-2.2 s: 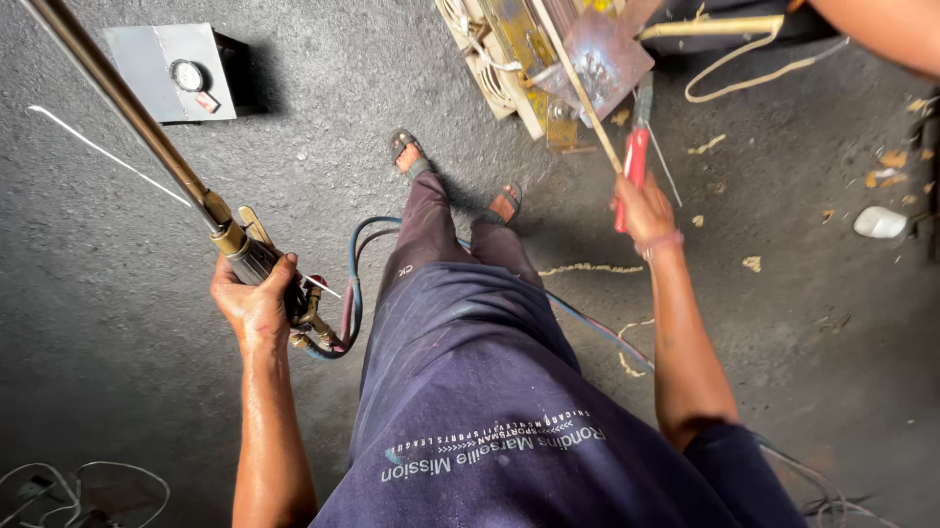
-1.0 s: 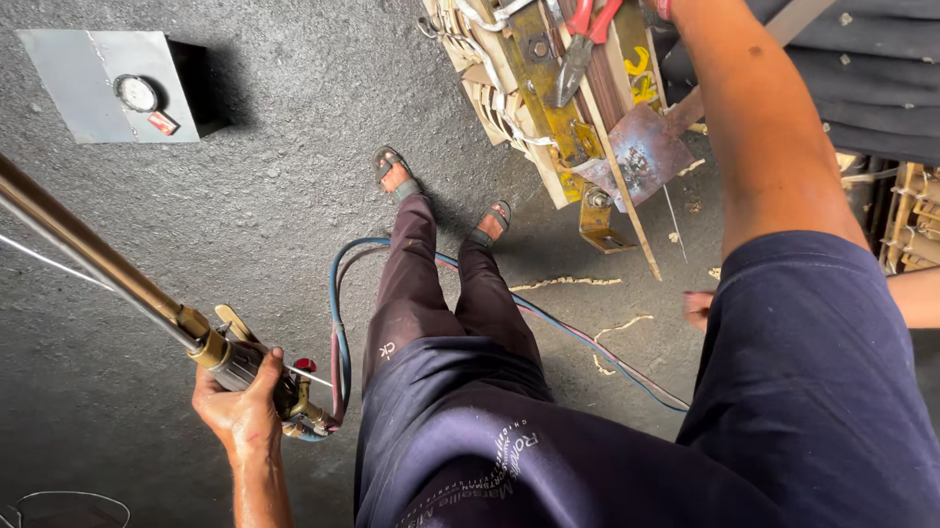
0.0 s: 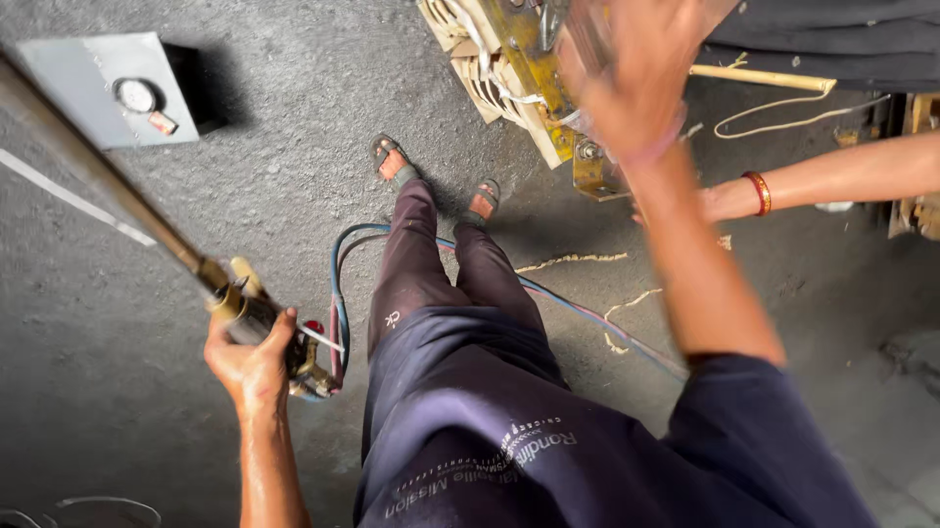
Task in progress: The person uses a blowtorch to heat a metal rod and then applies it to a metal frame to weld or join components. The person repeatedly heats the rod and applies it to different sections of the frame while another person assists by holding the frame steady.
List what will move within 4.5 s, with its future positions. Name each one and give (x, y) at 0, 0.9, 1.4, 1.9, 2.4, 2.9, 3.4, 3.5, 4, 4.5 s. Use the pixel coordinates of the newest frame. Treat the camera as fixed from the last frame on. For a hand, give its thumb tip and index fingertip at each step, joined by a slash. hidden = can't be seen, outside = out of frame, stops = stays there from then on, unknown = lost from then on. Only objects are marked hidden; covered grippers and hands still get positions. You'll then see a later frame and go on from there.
brass and steel gas blowtorch: (194, 264) (348, 290) (382, 307) (321, 290) (300, 259) (421, 245) (482, 231) (484, 230) (486, 230) (492, 227)
thin silver filler rod: (125, 230) (325, 284) (346, 281) (393, 218) (602, 231) (697, 350) (691, 355) (689, 354) (681, 348) (683, 337)
left hand: (294, 308)/(261, 291) (382, 354)/(359, 336) (399, 374)/(376, 335) (366, 362)/(314, 314) (351, 337)/(321, 299) (407, 329)/(396, 291) (453, 303)/(441, 280) (456, 299)/(444, 276) (464, 300)/(441, 279) (465, 302)/(442, 283)
right hand: (549, 91)/(575, 43) (372, 278)/(348, 270) (371, 293)/(355, 291) (371, 198)/(364, 194) (612, 240)/(614, 233) (695, 345)/(705, 348) (689, 355)/(697, 358) (688, 356)/(695, 358) (682, 349)/(690, 351) (681, 341)/(689, 343)

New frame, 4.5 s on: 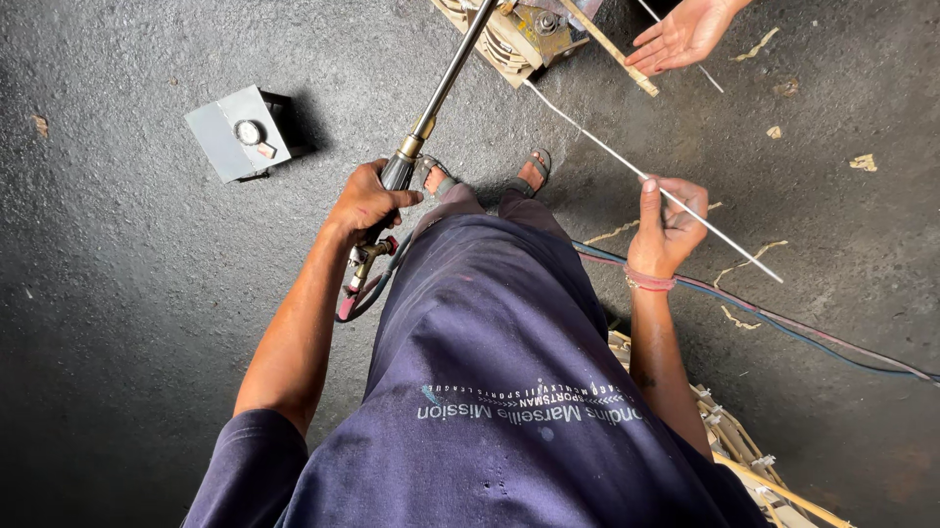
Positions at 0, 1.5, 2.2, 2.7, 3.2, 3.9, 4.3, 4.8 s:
thin silver filler rod: (651, 182) (693, 212) (717, 130) (697, 97) (686, 83) (687, 77) stops
right hand: (649, 187)/(662, 187) (700, 218)/(716, 231) (721, 134)/(742, 145) (704, 102)/(724, 111) (686, 87)/(708, 94) (683, 75)/(703, 84) (680, 73)/(698, 82) (676, 69)/(694, 78)

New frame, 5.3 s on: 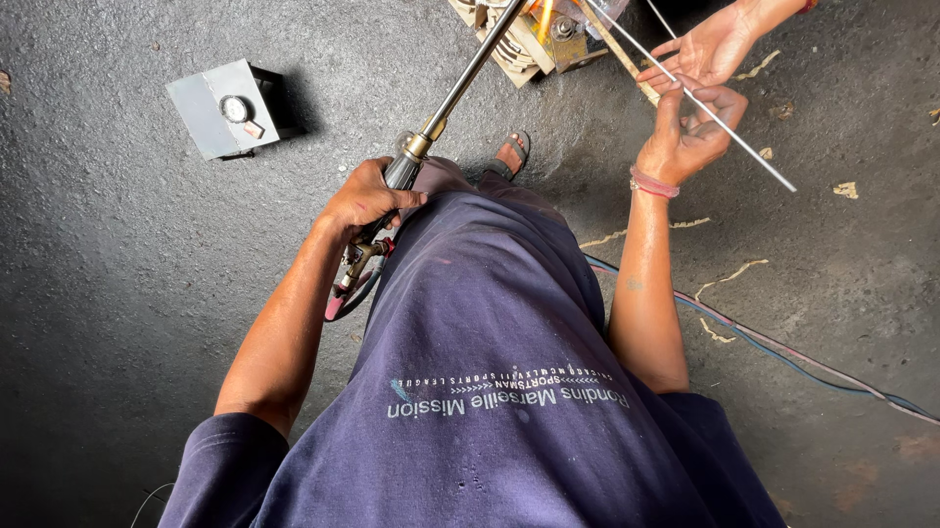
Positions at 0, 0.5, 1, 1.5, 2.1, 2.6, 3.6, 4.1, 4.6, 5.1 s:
thin silver filler rod: (687, 91) (680, 82) (679, 81) (677, 75) (670, 71) (671, 68) (671, 59) (670, 55) stops
right hand: (681, 85)/(697, 96) (668, 71)/(686, 81) (668, 70)/(681, 79) (660, 63)/(671, 68) (652, 59)/(668, 62) (651, 55)/(668, 60) (652, 47)/(667, 54) (653, 43)/(668, 51) stops

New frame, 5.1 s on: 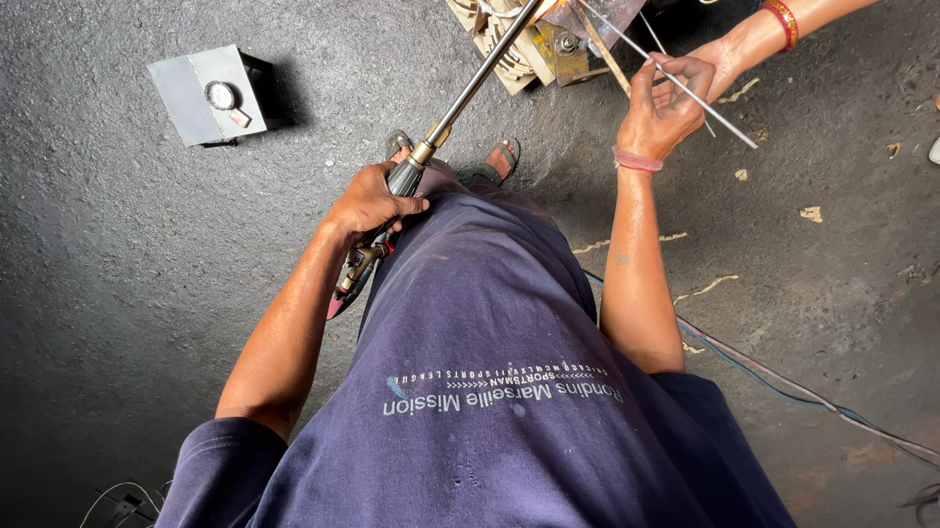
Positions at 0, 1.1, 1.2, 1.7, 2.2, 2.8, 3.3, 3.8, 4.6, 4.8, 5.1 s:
right hand: (654, 63)/(667, 70) (654, 63)/(668, 71) (654, 61)/(668, 69) (657, 60)/(671, 67) (652, 57)/(666, 64) (651, 58)/(664, 64) (650, 58)/(662, 65) (645, 55)/(657, 61) stops

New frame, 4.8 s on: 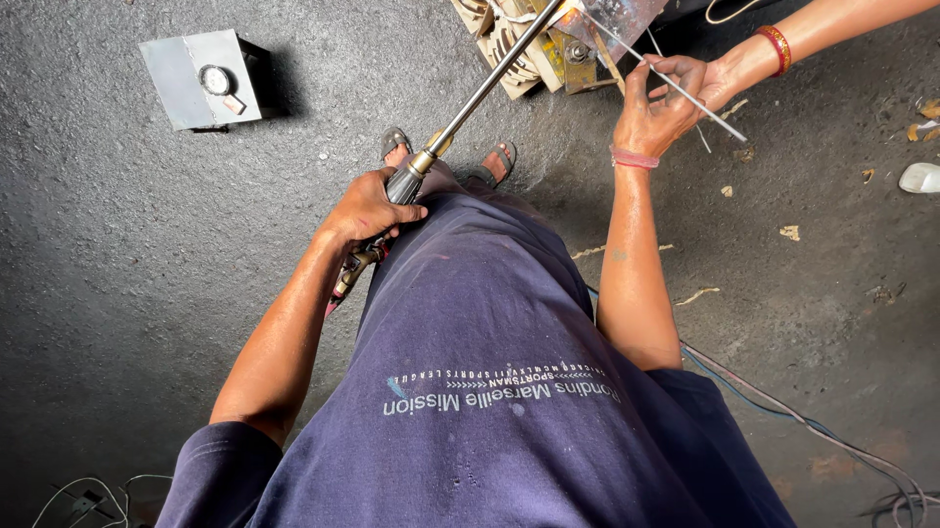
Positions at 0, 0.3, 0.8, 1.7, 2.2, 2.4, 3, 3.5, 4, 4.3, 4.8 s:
brass and steel gas blowtorch: (441, 142) (441, 144) (442, 145) (418, 150) (250, 137) (209, 178) (177, 225) (164, 233) (166, 223) (168, 219) (163, 228)
thin silver filler rod: (664, 76) (663, 78) (662, 77) (669, 82) (716, 106) (717, 88) (699, 133) (690, 138) (660, 89) (658, 96) (646, 98)
left hand: (427, 219)/(410, 199) (427, 218)/(411, 199) (427, 220)/(411, 201) (409, 220)/(390, 199) (301, 201)/(280, 197) (277, 217)/(259, 217) (243, 272)/(226, 268) (238, 277)/(224, 273) (240, 269)/(224, 265) (241, 264)/(231, 265) (237, 273)/(223, 266)
right hand: (651, 62)/(661, 70) (647, 61)/(655, 69) (647, 61)/(657, 67) (659, 71)/(674, 77) (709, 90)/(732, 106) (733, 87)/(764, 109) (754, 154)/(776, 168) (746, 146)/(758, 161) (681, 90)/(707, 102) (671, 97)/(699, 110) (661, 97)/(699, 116)

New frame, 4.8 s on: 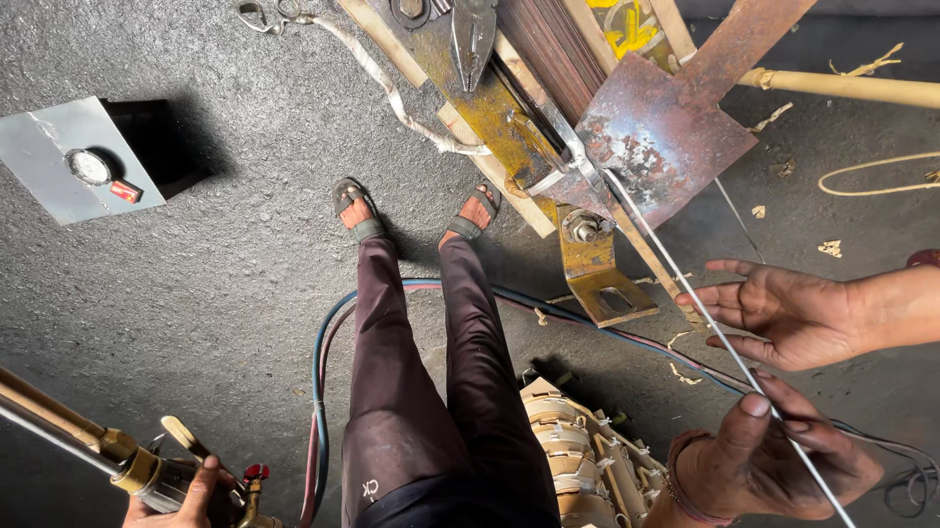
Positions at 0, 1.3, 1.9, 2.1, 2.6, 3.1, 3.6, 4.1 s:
brass and steel gas blowtorch: (103, 444) (117, 436) (115, 434) (116, 433) (122, 428) stops
thin silver filler rod: (731, 351) (721, 357) stops
left hand: (211, 462)/(192, 451) (222, 454)/(209, 452) (222, 452)/(211, 454) (222, 451)/(210, 454) (226, 451)/(213, 450) stops
right hand: (761, 399)/(814, 432) (752, 389)/(802, 431) (743, 405)/(803, 449) (740, 405)/(800, 451) (738, 408)/(795, 450) (739, 408)/(793, 455) (735, 411)/(790, 452) (733, 405)/(789, 448)

